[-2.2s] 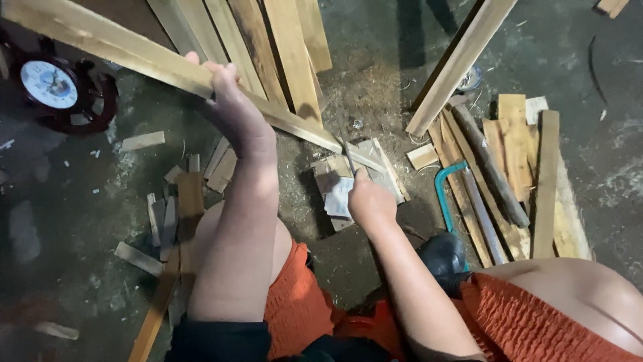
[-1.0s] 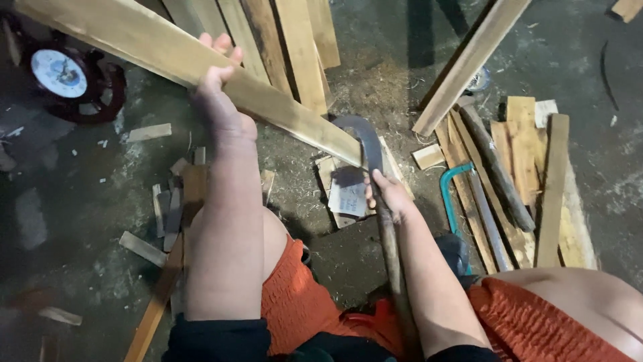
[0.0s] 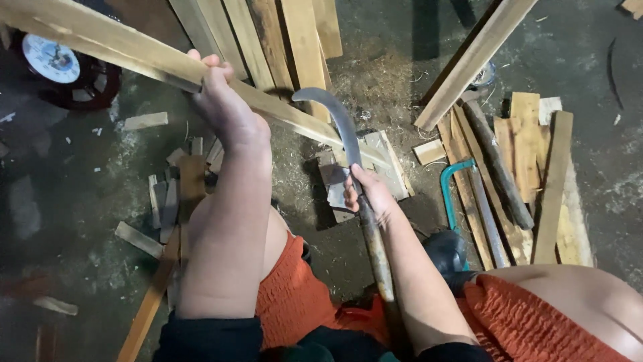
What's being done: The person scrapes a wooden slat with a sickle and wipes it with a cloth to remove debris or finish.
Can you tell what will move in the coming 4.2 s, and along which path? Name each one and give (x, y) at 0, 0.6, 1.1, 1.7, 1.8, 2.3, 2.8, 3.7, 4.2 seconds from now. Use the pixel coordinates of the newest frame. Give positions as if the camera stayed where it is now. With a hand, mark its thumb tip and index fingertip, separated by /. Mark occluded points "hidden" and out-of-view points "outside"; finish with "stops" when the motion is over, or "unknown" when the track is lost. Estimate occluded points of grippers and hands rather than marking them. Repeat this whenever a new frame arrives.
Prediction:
long wooden slat: (189, 72) (193, 75) (201, 75) (201, 75) (198, 76) (203, 70) (206, 64) (214, 63) (208, 64)
sickle with wooden handle: (361, 191) (376, 196) (373, 197) (353, 195) (363, 195) (361, 187) (340, 170) stops
left hand: (223, 76)/(200, 52) (228, 81)/(203, 54) (237, 79)/(219, 50) (233, 78)/(222, 54) (233, 79)/(215, 52) (242, 74)/(237, 55) (244, 67)/(237, 45) (247, 71)/(240, 45) (242, 67)/(215, 39)
right hand: (356, 167)/(353, 184) (367, 169)/(364, 185) (364, 169)/(362, 185) (346, 170)/(346, 188) (354, 168)/(353, 185) (354, 173)/(361, 174) (345, 175)/(352, 171) (349, 185)/(354, 181) (353, 181)/(355, 165)

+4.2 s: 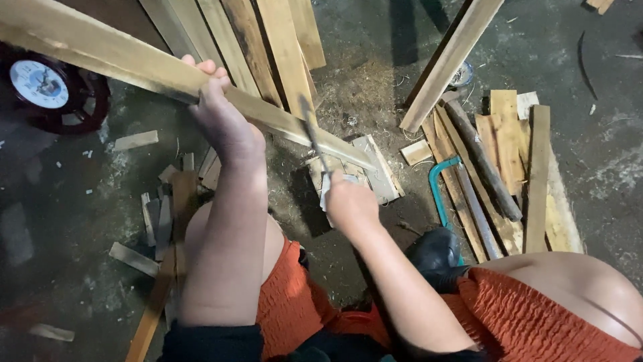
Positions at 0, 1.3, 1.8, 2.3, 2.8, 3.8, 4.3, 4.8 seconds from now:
left hand: (220, 83)/(193, 57) (216, 82)/(203, 64) (211, 81)/(197, 61) (211, 77)/(190, 55) (210, 75)/(186, 53) (224, 78)/(182, 80) (234, 78)/(180, 72) (233, 77)/(218, 79)
right hand: (339, 187)/(341, 171) (345, 191)/(349, 180) (336, 194)/(340, 183) (340, 191)/(345, 188) (335, 192)/(341, 173) (338, 190)/(344, 189) stops

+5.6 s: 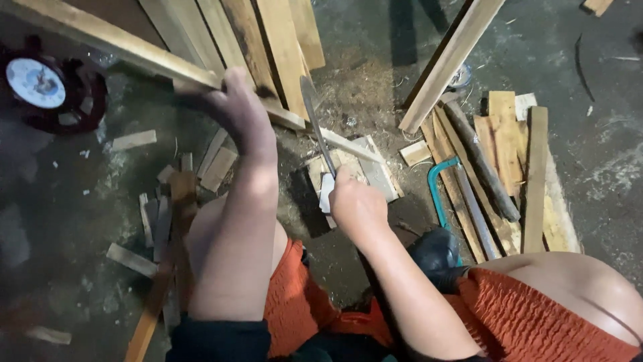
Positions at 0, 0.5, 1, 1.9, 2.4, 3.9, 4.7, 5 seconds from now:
long wooden slat: (203, 77) (216, 81) (214, 78) (203, 81) (202, 86) (213, 80) (207, 81) (203, 84)
sickle with wooden handle: (335, 177) (342, 175) (342, 174) (365, 190) (356, 191) (344, 196) (368, 202) (370, 198)
left hand: (233, 80)/(190, 69) (238, 82)/(191, 58) (240, 78)/(190, 52) (230, 79)/(215, 78) (225, 67)/(191, 70) (243, 80)/(227, 49) (192, 60)/(175, 29) (186, 63)/(179, 34)
right hand: (343, 188)/(349, 184) (346, 187)/(352, 184) (348, 186)/(354, 183) (355, 168)/(350, 181) (347, 164)/(341, 176) (335, 169)/(333, 180) (359, 178)/(357, 186) (363, 176)/(359, 186)

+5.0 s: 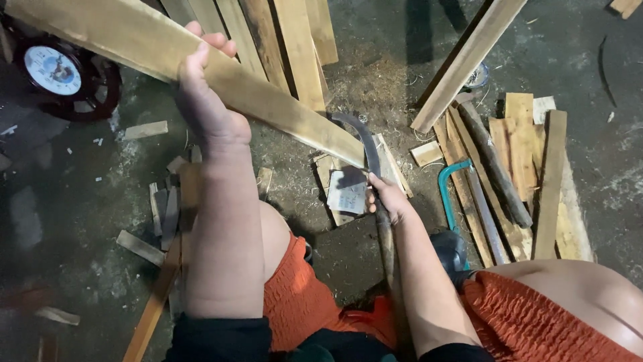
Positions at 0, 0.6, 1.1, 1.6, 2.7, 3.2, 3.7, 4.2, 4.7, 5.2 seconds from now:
long wooden slat: (216, 76) (219, 81) (228, 81) (220, 82) (223, 86) (221, 83) (220, 82) (233, 84) (232, 61) (258, 66)
sickle with wooden handle: (379, 197) (378, 199) (365, 180) (364, 180) (363, 180) (366, 177) (370, 175) (586, 146) (525, 252) (498, 238)
left hand: (200, 55)/(194, 25) (201, 63)/(202, 34) (210, 62)/(205, 26) (198, 62)/(195, 28) (195, 65)/(191, 28) (196, 66)/(192, 28) (196, 67)/(190, 25) (215, 62)/(204, 25) (254, 64)/(262, 45) (225, 38)/(221, 16)
right hand: (372, 174)/(368, 184) (373, 178)/(370, 190) (365, 177)/(366, 166) (367, 186)/(368, 189) (364, 182)/(367, 186) (366, 177)/(368, 184) (370, 180)/(371, 184) (587, 64)/(567, 41) (519, 263)/(530, 263) (530, 169)/(546, 153)

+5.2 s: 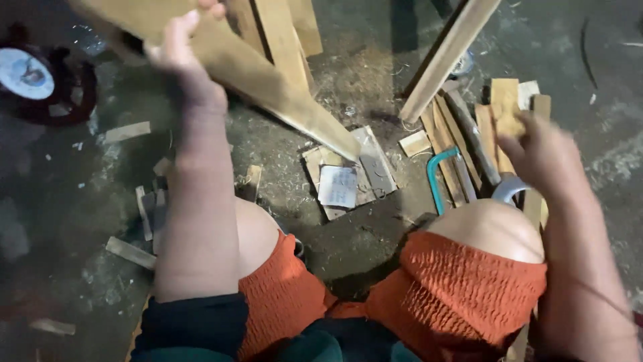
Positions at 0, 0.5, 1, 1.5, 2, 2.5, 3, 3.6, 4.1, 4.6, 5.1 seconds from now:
long wooden slat: (226, 55) (186, 57) (156, 26) (155, 30) (163, 39) (189, 49) (229, 44) (193, 34) (222, 55) (230, 57) (223, 58)
white-backed sanding cloth: (338, 187) (338, 187) (310, 178) (297, 123) (298, 113) (307, 115) (267, 92) (288, 84) (321, 92) (359, 131) (355, 138)
left hand: (189, 27)/(183, 5) (170, 38)/(150, 4) (170, 27)/(178, 5) (163, 22)/(193, 6) (172, 34)/(209, 26) (211, 42)/(235, 49) (263, 50)/(272, 37) (226, 40)/(226, 16) (213, 32)/(221, 20) (217, 22)/(227, 23) (203, 23)/(215, 23)
right hand: (502, 149)/(516, 132) (326, 221)/(325, 174) (321, 202)/(324, 181) (347, 121)/(341, 126) (321, 134)/(319, 115) (329, 135)/(325, 119) (316, 120)/(308, 98) (308, 127)/(304, 106) (309, 137)/(307, 115) (343, 152)/(339, 146) (339, 156)/(336, 152)

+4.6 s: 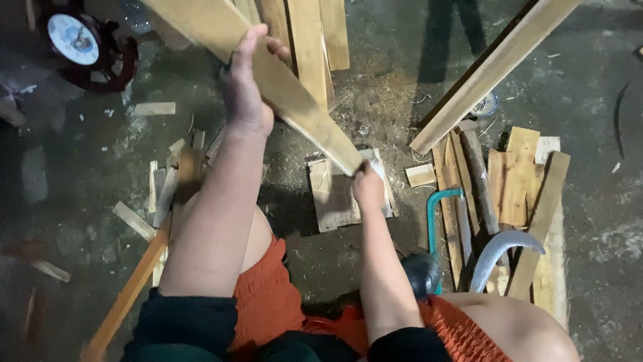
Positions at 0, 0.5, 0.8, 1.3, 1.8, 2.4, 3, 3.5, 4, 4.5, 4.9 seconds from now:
long wooden slat: (263, 70) (258, 69) (259, 70) (266, 73) (267, 77) (273, 79) (274, 75) (279, 78) (272, 75) (277, 75) (280, 73)
white-backed sanding cloth: (372, 169) (372, 174) (343, 142) (362, 155) (373, 172) (372, 166) (367, 159) (367, 155) (367, 150) (372, 171) (374, 171)
left hand: (256, 38)/(267, 38) (245, 34)/(257, 35) (244, 34)/(265, 46) (249, 33)/(269, 40) (261, 45)/(268, 28) (264, 44)/(270, 24) (264, 47)/(270, 29) (270, 47)/(278, 27) (261, 44)/(267, 24) (266, 45)/(274, 25) (270, 43)/(277, 24)
right hand: (361, 172)/(359, 165) (356, 175)/(354, 171) (326, 156)/(329, 132) (342, 160)/(340, 149) (358, 172)/(360, 162) (355, 167)/(358, 160) (360, 164)/(358, 158) (354, 162)/(354, 160) (356, 161)/(358, 154) (367, 178)/(366, 178) (367, 178)/(366, 177)

